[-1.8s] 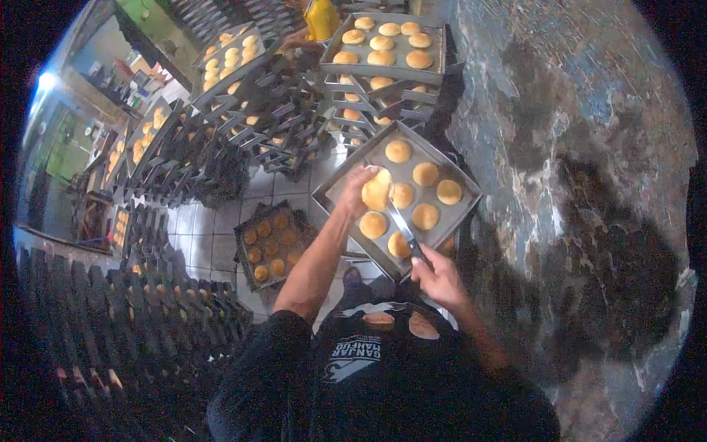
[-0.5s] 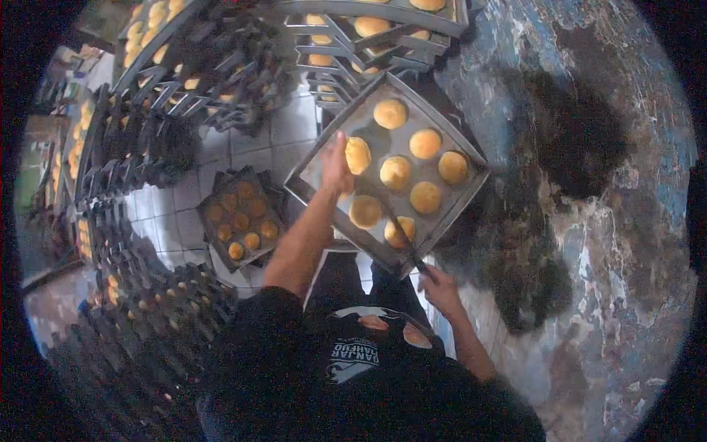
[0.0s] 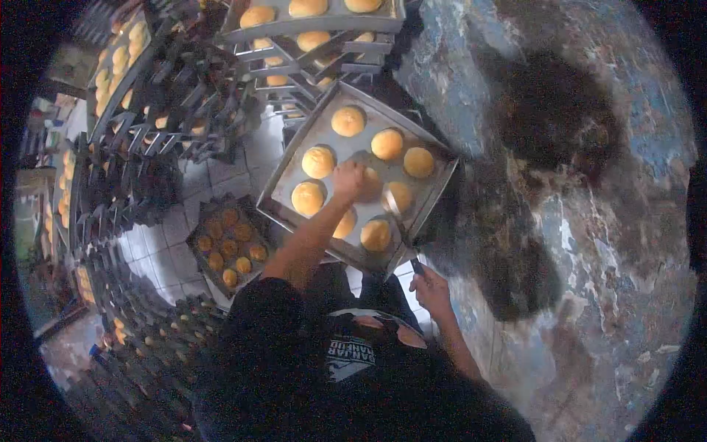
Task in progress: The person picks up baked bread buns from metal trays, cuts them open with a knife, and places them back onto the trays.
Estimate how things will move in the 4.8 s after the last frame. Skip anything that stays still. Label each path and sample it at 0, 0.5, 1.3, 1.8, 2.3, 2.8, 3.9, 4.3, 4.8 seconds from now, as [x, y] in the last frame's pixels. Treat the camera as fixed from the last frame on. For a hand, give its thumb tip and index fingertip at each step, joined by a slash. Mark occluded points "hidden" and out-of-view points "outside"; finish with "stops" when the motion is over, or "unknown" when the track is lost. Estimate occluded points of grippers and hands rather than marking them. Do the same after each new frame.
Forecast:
long knife with black handle: [400, 228] [397, 203] [406, 235] [408, 240] [401, 232] [389, 223] [436, 242] [443, 240] [402, 219]
round golden bun: [368, 182] [342, 173] [348, 183] [363, 201] [377, 207] [368, 201] [344, 172] stops
round golden bun: [398, 197] [398, 197] [398, 197] [398, 197] [398, 197] [398, 197] [398, 196] [407, 210] [351, 182]
left hand: [372, 184]/[361, 161] [314, 161]/[339, 153] [324, 167]/[347, 163] [359, 176]/[365, 174] [380, 184]/[386, 180] [362, 178]/[369, 168] [403, 192]/[388, 174] [423, 216]/[411, 196] [316, 165]/[341, 157]
right hand: [417, 275]/[413, 267] [419, 255]/[413, 239] [436, 279]/[431, 256] [430, 279]/[421, 258] [416, 265]/[408, 244] [400, 251]/[395, 232] [448, 286]/[443, 293] [451, 271]/[449, 268] [424, 273]/[423, 247]

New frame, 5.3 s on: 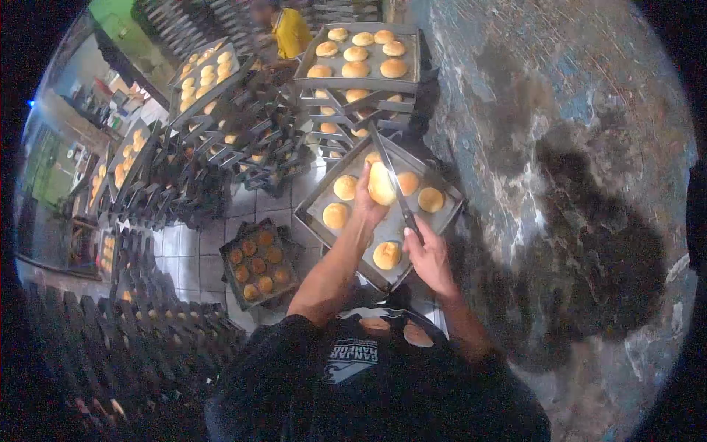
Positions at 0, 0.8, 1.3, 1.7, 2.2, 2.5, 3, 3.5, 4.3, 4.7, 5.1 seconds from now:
long knife with black handle: [397, 189] [402, 199] [403, 210] [401, 203] [406, 227] [410, 220] [447, 276] [460, 239] [402, 216] [400, 229] [399, 231]
round golden bun: [381, 183] [388, 191] [383, 185] [389, 188] [390, 194] [406, 206] [420, 233] stops
round golden bun: [431, 200] [431, 200] [431, 200] [431, 200] [431, 200] [431, 200] [430, 199] [434, 183] [376, 174] [371, 177] [371, 178]
left hand: [363, 163]/[381, 164] [380, 168]/[388, 171] [370, 162]/[381, 165] [374, 167]/[387, 170] [373, 177]/[388, 179] [390, 187]/[405, 191] [429, 191]/[420, 195] [433, 171]/[434, 174] [355, 152]/[376, 155] [355, 156]/[373, 160] [354, 156]/[371, 159]
right hand: [410, 235]/[413, 218] [409, 231]/[410, 216] [409, 239]/[409, 225] [408, 239]/[409, 225] [412, 253]/[416, 239] [415, 240]/[421, 230] [447, 308]/[449, 302] [456, 265]/[457, 261] [414, 262]/[422, 244] [410, 271]/[417, 252] [409, 271]/[416, 254]

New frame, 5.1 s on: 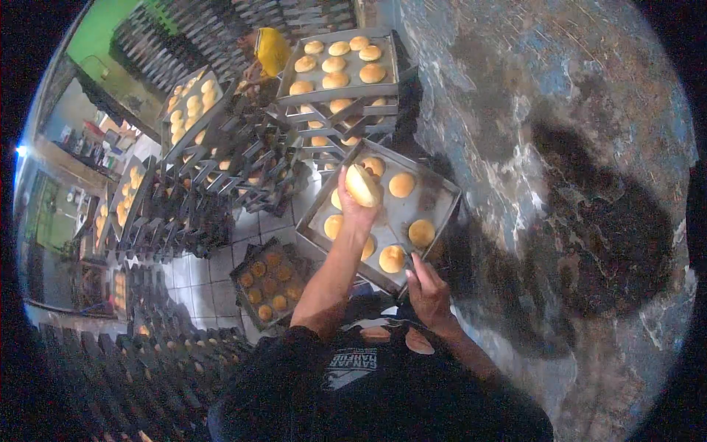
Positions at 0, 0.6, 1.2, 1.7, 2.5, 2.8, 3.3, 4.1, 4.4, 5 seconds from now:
long knife with black handle: [395, 234] [404, 203] [405, 233] [411, 223] [420, 228] [436, 243] [451, 254] [390, 204] [376, 210] [387, 216]
round golden bun: [362, 186] [391, 195] [377, 194] [398, 206] [407, 204] [414, 206] [432, 209] stops
round golden bun: [402, 185] [402, 185] [402, 185] [402, 185] [402, 185] [402, 185] [404, 184] [358, 172] [348, 171] [357, 176]
left hand: [342, 167]/[359, 167] [375, 171]/[387, 174] [369, 168]/[376, 172] [396, 180]/[401, 184] [396, 178]/[409, 184] [403, 182]/[414, 188] [402, 176]/[389, 179] [334, 162]/[358, 155] [323, 164]/[346, 156] [337, 160]/[351, 158]
right hand: [410, 273]/[415, 254] [413, 237]/[417, 222] [418, 269]/[423, 248] [419, 249]/[424, 231] [426, 259]/[430, 248] [441, 262]/[445, 253] [453, 284]/[455, 277] [405, 248]/[410, 228] [395, 258]/[401, 235] [398, 259]/[404, 236]

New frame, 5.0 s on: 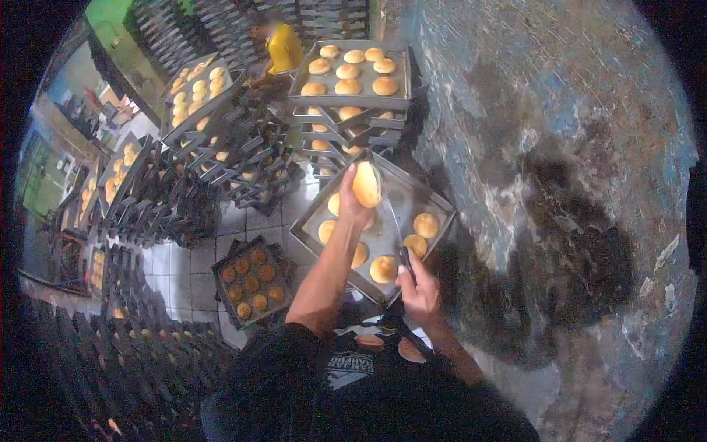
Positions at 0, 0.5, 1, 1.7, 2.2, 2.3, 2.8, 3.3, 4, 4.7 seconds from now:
long knife with black handle: [395, 225] [406, 232] [407, 229] [405, 239] [409, 246] [417, 262] [420, 271] [410, 201] [385, 218] [390, 216]
round golden bun: [367, 185] [379, 198] [392, 210] [381, 200] [393, 203] [396, 202] [404, 210] stops
round golden bun: [371, 177] [371, 177] [371, 177] [371, 177] [371, 177] [371, 177] [373, 177] [371, 167] [355, 175] [366, 186]
left hand: [351, 166]/[365, 166] [379, 177]/[384, 170] [400, 194]/[401, 173] [385, 180]/[385, 168] [394, 181]/[395, 177] [392, 179]/[396, 179] [377, 176]/[363, 176] [355, 155]/[372, 156] [331, 159]/[352, 160] [348, 164]/[364, 166]
right hand: [403, 268]/[410, 246] [413, 274]/[414, 254] [414, 261]/[416, 244] [415, 271]/[416, 255] [419, 279]/[421, 267] [426, 299]/[428, 288] [426, 304]/[428, 296] [419, 251]/[422, 234] [403, 264]/[408, 243] [405, 261]/[409, 242]

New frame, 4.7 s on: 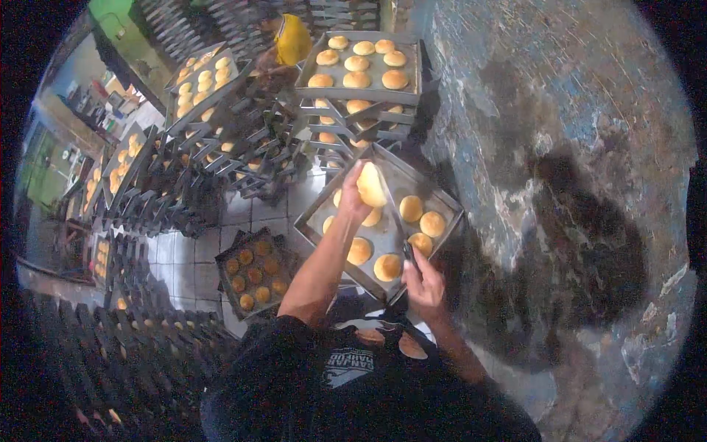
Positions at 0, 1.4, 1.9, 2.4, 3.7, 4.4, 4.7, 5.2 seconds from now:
long knife with black handle: [395, 219] [403, 222] [398, 215] [392, 215] [308, 313] [282, 294] [240, 285] [276, 267]
round golden bun: [372, 185] [393, 210] [390, 203] [388, 199] [378, 170] stops
square metal tray of buns: [254, 273] [254, 273] [254, 273] [254, 273] [254, 273] [237, 279] [220, 287] [299, 230]
round golden bun: [278, 285] [278, 285] [278, 285] [278, 285] [278, 285] [258, 298] [238, 326] [277, 285]
left hand: [354, 162]/[370, 165] [394, 186]/[401, 180] [382, 174]/[391, 174] [377, 171]/[388, 177] [278, 312]/[288, 316] [254, 313]/[257, 313] [234, 338]/[236, 339] [255, 293]/[259, 296]
right hand: [409, 266]/[414, 246] [408, 244]/[410, 235] [405, 240]/[408, 227] [396, 235]/[401, 224] [317, 331]/[323, 331] [289, 314]/[299, 314] [258, 310]/[267, 310] [296, 321]/[301, 310]

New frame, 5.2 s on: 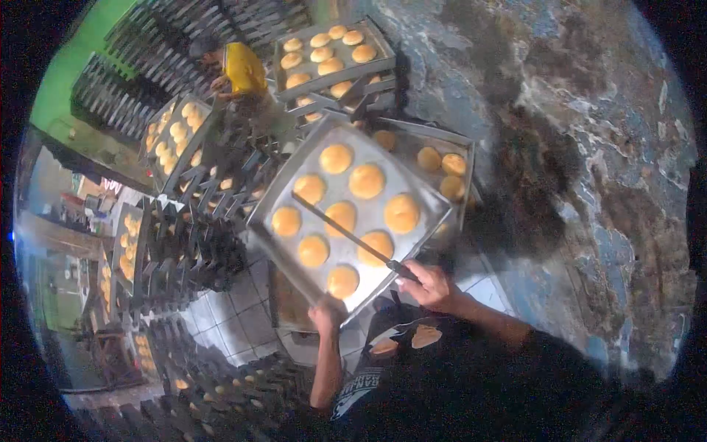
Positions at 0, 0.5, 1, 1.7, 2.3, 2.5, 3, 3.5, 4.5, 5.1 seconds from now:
long knife with black handle: [356, 240] [484, 196] [459, 172] [403, 185] [438, 178] [444, 195] [448, 206] [442, 203] [443, 230] [455, 249]
square metal tray of buns: [342, 217] [409, 180] stops
round golden bun: [342, 281] [395, 230] [397, 231] [372, 185] [414, 187] [398, 185] [413, 202] [419, 205] [398, 210] [394, 226]
left hand: [324, 298]/[330, 299] [370, 227]/[354, 228] [408, 233]/[389, 230] [345, 177]/[364, 167] [392, 170]/[405, 163] [380, 171]/[391, 164] [408, 181]/[410, 181] [413, 185]/[413, 184] [388, 190]/[393, 189] [378, 213]/[379, 218]
right hand: [401, 283]/[398, 271] [497, 241]/[496, 239] [488, 216]/[485, 210] [435, 229]/[430, 203] [474, 228]/[466, 204] [478, 237]/[469, 212] [474, 239]/[465, 215] [466, 230]/[456, 212] [470, 251]/[459, 235] [484, 270]/[476, 259]

